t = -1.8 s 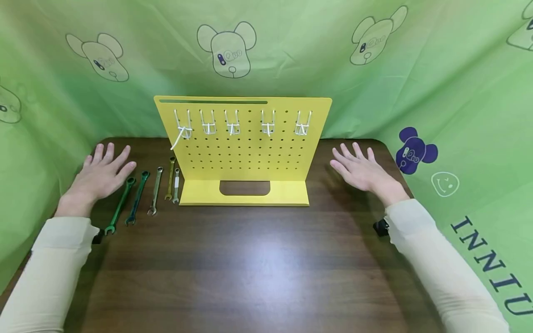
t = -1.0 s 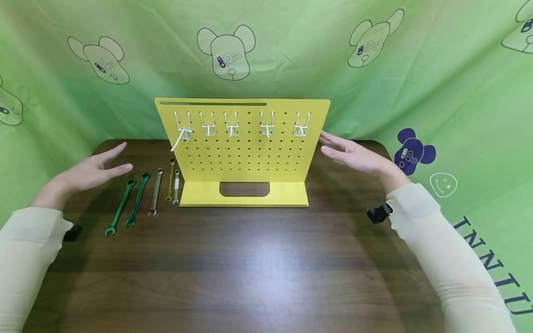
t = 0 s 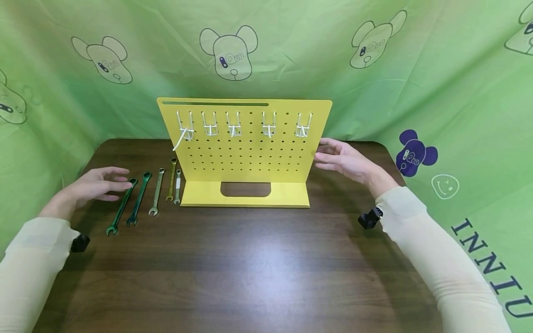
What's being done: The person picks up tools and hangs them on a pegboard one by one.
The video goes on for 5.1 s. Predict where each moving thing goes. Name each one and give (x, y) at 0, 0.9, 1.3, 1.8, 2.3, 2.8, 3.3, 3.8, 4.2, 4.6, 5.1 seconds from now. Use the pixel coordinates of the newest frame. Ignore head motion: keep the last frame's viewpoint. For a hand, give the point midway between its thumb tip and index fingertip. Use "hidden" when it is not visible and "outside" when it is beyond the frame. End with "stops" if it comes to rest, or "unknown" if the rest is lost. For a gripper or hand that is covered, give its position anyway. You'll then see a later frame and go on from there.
large green combination wrench: (122, 207) (122, 207) (124, 206) (125, 207) (123, 206) (121, 205) (121, 206) (124, 200) (144, 191) (168, 184) (179, 178)
left hand: (144, 178) (144, 196) (144, 196) (144, 196) (144, 195) (141, 194) (140, 194) (144, 186) (159, 180) (181, 179) (193, 174)

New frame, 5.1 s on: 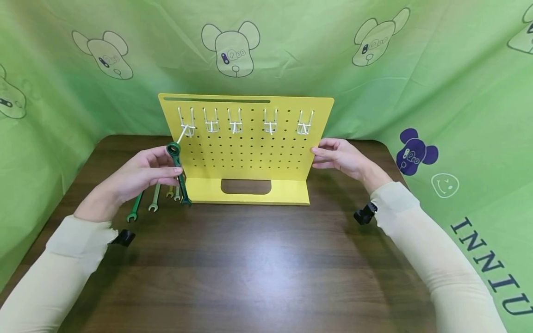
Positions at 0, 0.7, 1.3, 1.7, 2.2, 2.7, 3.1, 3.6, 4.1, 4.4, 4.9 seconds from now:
large green combination wrench: (180, 175) (183, 172) (190, 168) (191, 161) (190, 159) (191, 155) (194, 149) stops
left hand: (194, 170) (196, 167) (202, 160) (201, 154) (204, 144) (204, 144) (205, 149) (203, 156) (182, 157) (161, 161) (154, 176)

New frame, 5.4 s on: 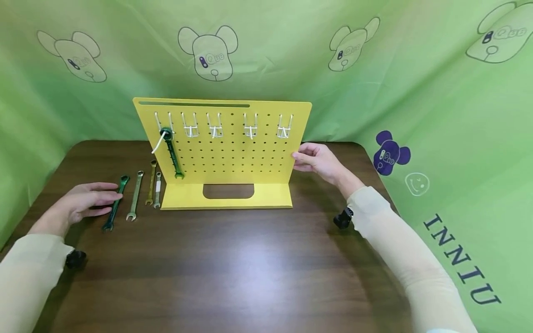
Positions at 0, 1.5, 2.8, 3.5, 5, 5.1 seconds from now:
medium green combination wrench: (116, 203) (116, 204) (118, 200) (162, 209) (197, 165) (197, 165)
left hand: (135, 191) (136, 194) (135, 187) (180, 196) (210, 158) (210, 157)

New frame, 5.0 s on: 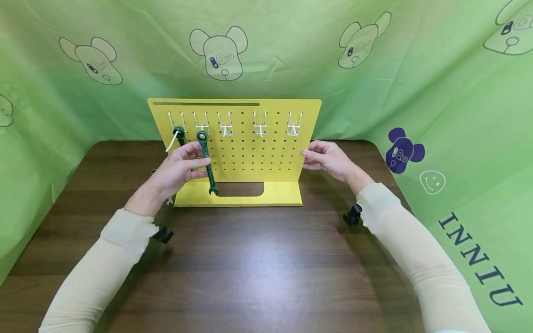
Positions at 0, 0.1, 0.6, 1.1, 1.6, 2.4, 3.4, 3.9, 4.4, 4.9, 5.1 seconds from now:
medium green combination wrench: (208, 164) (208, 163) (206, 158) (206, 155) (206, 151) stops
silver combination wrench: (153, 185) (153, 185) (153, 185) (153, 185) (153, 185) (153, 185) (153, 185) (153, 185) (148, 196) stops
left hand: (221, 156) (221, 156) (227, 169) (225, 172) (224, 168) (224, 180) (163, 177) (163, 185) (169, 188) stops

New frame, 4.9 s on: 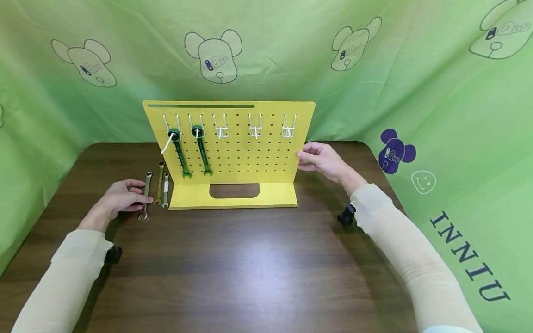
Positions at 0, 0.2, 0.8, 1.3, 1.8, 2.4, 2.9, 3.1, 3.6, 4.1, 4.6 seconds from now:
silver combination wrench: (147, 196) (146, 196) (144, 194) (143, 194) (141, 194) (163, 201) (199, 190) (211, 180) (222, 167) stops
left hand: (164, 192) (164, 192) (161, 189) (159, 188) (157, 188) (181, 194) (215, 186) (227, 176) (237, 164) stops

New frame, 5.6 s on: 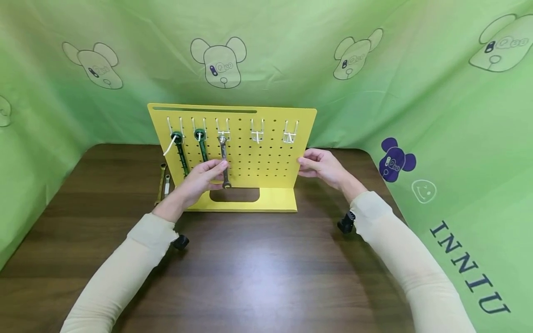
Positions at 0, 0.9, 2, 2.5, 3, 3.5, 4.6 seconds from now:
left hand: (243, 164) (243, 170) (238, 186) (198, 179) (169, 176) (170, 181) (176, 186)

